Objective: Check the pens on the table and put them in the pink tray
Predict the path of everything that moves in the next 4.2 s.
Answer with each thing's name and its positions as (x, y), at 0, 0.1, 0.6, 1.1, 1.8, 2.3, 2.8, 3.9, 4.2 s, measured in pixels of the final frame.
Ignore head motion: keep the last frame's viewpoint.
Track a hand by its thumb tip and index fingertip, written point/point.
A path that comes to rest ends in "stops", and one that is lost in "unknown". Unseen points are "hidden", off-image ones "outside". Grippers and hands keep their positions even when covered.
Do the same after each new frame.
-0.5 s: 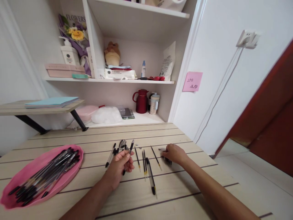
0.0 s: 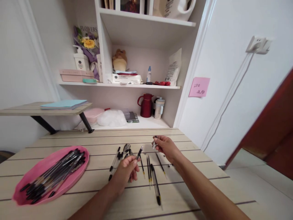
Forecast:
clear pen with black grip: (136, 161) (135, 160) (134, 159) (132, 160) (128, 155) (57, 158) hidden hidden hidden
clear pen with black grip: (115, 159) (115, 159) (115, 159) (115, 159) (115, 159) (115, 159) (115, 159) (115, 159) (118, 152)
thin black ink refill: (161, 164) (161, 164) (161, 164) (161, 164) (161, 164) (161, 164) (161, 164) (158, 157) (157, 152)
clear and black pen cap: (154, 143) (150, 138) (140, 147) (138, 150) (133, 143) (70, 147) hidden hidden hidden
left hand: (138, 161)/(140, 160) (138, 160)/(139, 159) (136, 160)/(138, 160) (135, 161)/(138, 160) (132, 155)/(132, 152) (60, 160)/(66, 156) unknown
right hand: (154, 139)/(154, 141) (149, 135)/(150, 136) (139, 144)/(139, 144) (136, 147)/(136, 149) (141, 143)/(140, 145) (164, 155)/(163, 157) (176, 160)/(177, 163) (162, 161)/(161, 157) (164, 160)/(159, 153)

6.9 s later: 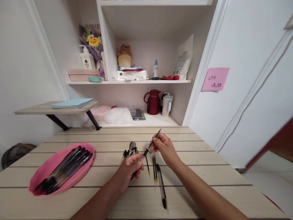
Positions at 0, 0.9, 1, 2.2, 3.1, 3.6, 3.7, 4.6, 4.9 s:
right hand: (153, 138)/(154, 140) (153, 142)/(153, 145) (152, 148)/(151, 150) (146, 147)/(145, 143) (146, 149)/(146, 147) (146, 150)/(146, 147) (146, 150)/(146, 148) stops

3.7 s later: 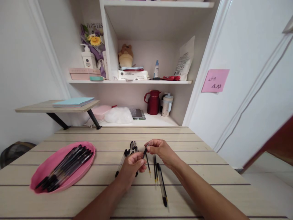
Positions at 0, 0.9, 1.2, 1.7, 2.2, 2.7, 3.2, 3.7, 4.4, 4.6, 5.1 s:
clear pen with black grip: (141, 160) (142, 161) (142, 161) (141, 160) (139, 159) (139, 160) (143, 167) (144, 167) (143, 169) (143, 169) (138, 161)
clear and black pen cap: hidden hidden hidden hidden (186, 170) (185, 166) (162, 139) (152, 153) (151, 156) (150, 156) (142, 149)
left hand: (145, 161)/(145, 155) (145, 162)/(145, 156) (145, 161)/(144, 156) (145, 161)/(145, 155) (142, 158)/(144, 153) (142, 159)/(145, 153) (145, 164)/(150, 161) (146, 165)/(151, 164) (147, 165)/(149, 170) (146, 165)/(148, 170) (142, 159)/(143, 158)
right hand: (147, 149)/(148, 147) (147, 149)/(149, 147) (147, 149)/(149, 149) (150, 145)/(150, 144) (187, 163)/(189, 164) (189, 171)/(185, 163) (161, 141)/(162, 140) (153, 151)/(151, 151) (150, 153)/(148, 155) (149, 153)/(147, 156) (156, 150)/(150, 154)

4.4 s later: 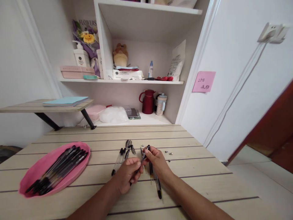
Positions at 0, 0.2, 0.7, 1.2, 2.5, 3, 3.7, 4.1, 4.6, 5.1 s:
clear pen with black grip: (139, 166) (139, 165) (134, 159) (68, 148) hidden hidden hidden hidden hidden hidden
clear pen with black grip: (117, 162) (117, 162) (117, 162) (117, 162) (117, 162) (113, 161) (136, 160) stops
thin black ink refill: (144, 161) (144, 161) (144, 161) (144, 161) (144, 161) (143, 151) (160, 136) (159, 137) (149, 144) hidden
clear and black pen cap: (146, 153) (145, 153) (138, 146) (77, 141) hidden hidden hidden hidden hidden hidden
left hand: (142, 162)/(144, 166) (142, 162)/(143, 167) (137, 156)/(139, 155) (72, 149)/(72, 152) (119, 153)/(115, 156) (115, 154)/(114, 157) (140, 158)/(141, 155) (140, 159)/(141, 156) (141, 160)/(141, 156) (137, 155)/(140, 153)
right hand: (145, 150)/(143, 153) (144, 151)/(143, 153) (151, 147)/(146, 152) (147, 151)/(143, 156) (145, 152)/(144, 149) (148, 161)/(144, 148) (161, 135)/(160, 136) (159, 136)/(158, 137) (151, 142)/(149, 142) (158, 139)/(156, 140)

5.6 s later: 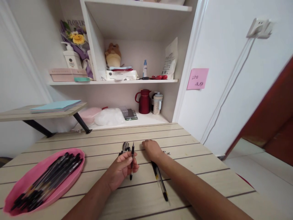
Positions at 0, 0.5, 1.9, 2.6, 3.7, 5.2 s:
small silver pen tip: hidden (140, 140) (137, 147) (136, 149) (136, 147) (136, 145)
right hand: (147, 150)/(144, 148) (141, 140)/(140, 138) (137, 147)/(136, 140) (135, 150)/(138, 148) (137, 149)/(138, 148) (160, 163)/(160, 164)

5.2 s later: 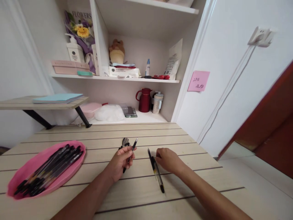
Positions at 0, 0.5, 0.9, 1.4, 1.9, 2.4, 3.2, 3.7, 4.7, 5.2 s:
clear pen with black grip: (130, 155) (129, 155) (120, 148) (112, 145) (126, 154) (127, 154) (129, 150) (128, 153) (74, 148) hidden
clear and black pen cap: hidden hidden (128, 148) (129, 146) (139, 133) (139, 132) (133, 138) (131, 139) (85, 138) hidden
small silver pen tip: (136, 140) (136, 140) (122, 131) (113, 129) (135, 140) (136, 140) hidden hidden hidden hidden
left hand: (133, 151)/(136, 149) (132, 151)/(134, 149) (122, 145)/(125, 141) (114, 142)/(116, 137) (129, 150)/(132, 150) (130, 151)/(133, 150) (132, 150)/(131, 149) (130, 149)/(130, 150) (90, 141)/(89, 142) (70, 151)/(68, 155)
right hand: (158, 158)/(158, 160) (156, 156)/(158, 161) (156, 156)/(157, 161) (132, 151)/(132, 143) (139, 136)/(140, 135) (138, 135)/(139, 135) (132, 142)/(135, 144) (135, 139)/(133, 138) (147, 141)/(147, 141) (158, 143)/(157, 144)

